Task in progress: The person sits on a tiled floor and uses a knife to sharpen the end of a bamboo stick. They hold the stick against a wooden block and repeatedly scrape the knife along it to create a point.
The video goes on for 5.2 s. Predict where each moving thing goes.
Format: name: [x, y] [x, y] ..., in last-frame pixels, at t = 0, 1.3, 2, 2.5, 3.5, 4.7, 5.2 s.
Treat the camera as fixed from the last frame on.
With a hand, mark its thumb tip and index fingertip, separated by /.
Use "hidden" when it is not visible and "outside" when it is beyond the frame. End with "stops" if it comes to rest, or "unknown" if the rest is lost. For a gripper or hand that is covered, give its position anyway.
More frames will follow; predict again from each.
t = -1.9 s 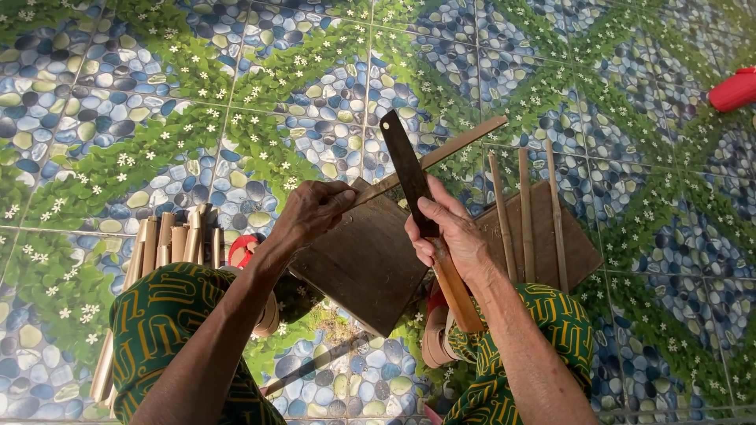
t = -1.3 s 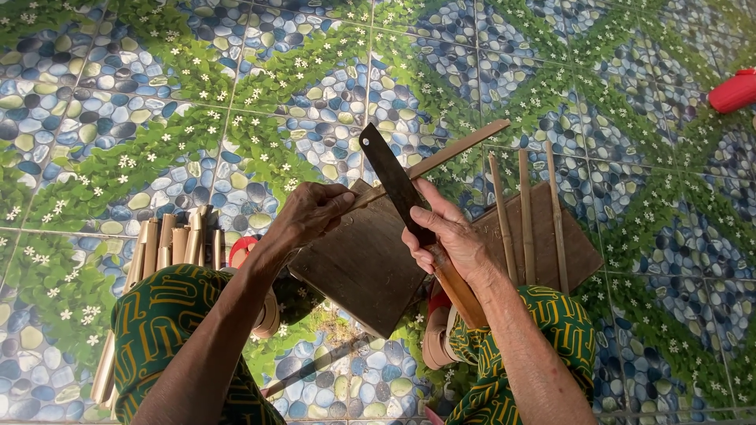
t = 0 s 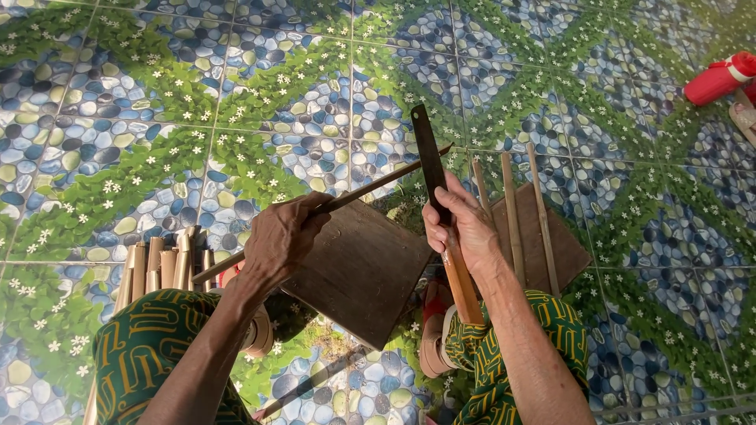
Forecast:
wooden-handled knife with black blade: [443, 215] [435, 221] [399, 241] [389, 246] [407, 236] [430, 221] [471, 217]
flat bamboo stick: [325, 209] [339, 215] [301, 161] [293, 186] [346, 214] [329, 222] [323, 217]
left hand: [325, 219]/[334, 208] [345, 228]/[332, 231] [314, 180]/[312, 186] [324, 188]/[325, 184] [351, 215]/[351, 217] [338, 221]/[344, 212] [334, 214]/[342, 203]
right hand: [440, 195]/[440, 169] [429, 197]/[433, 172] [391, 223]/[378, 195] [383, 227]/[371, 202] [397, 221]/[396, 189] [422, 201]/[428, 175] [470, 189]/[472, 173]

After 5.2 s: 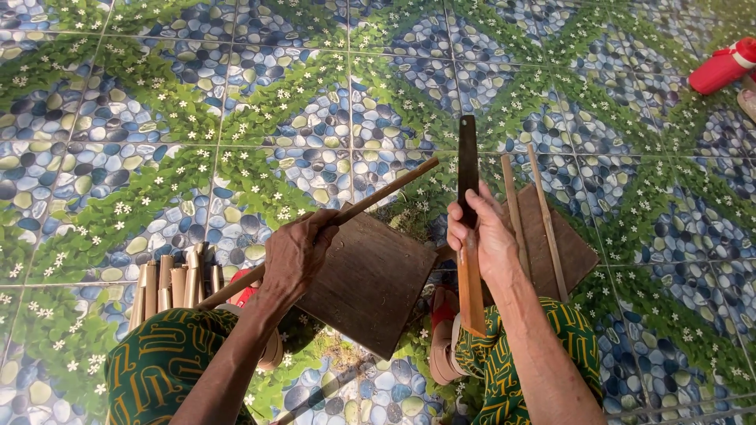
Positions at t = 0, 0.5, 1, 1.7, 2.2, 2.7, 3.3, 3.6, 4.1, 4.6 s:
wooden-handled knife with black blade: [469, 222] [387, 262] [433, 230] [405, 246] [408, 242] [439, 227] [460, 218] [441, 229] [413, 244] [398, 252]
right hand: [467, 194]/[469, 178] [377, 245]/[376, 214] [427, 209]/[430, 182] [399, 223]/[395, 199] [401, 222]/[400, 192] [434, 204]/[436, 175] [458, 193]/[464, 160] [438, 205]/[441, 176] [404, 220]/[407, 191] [390, 231]/[385, 198]

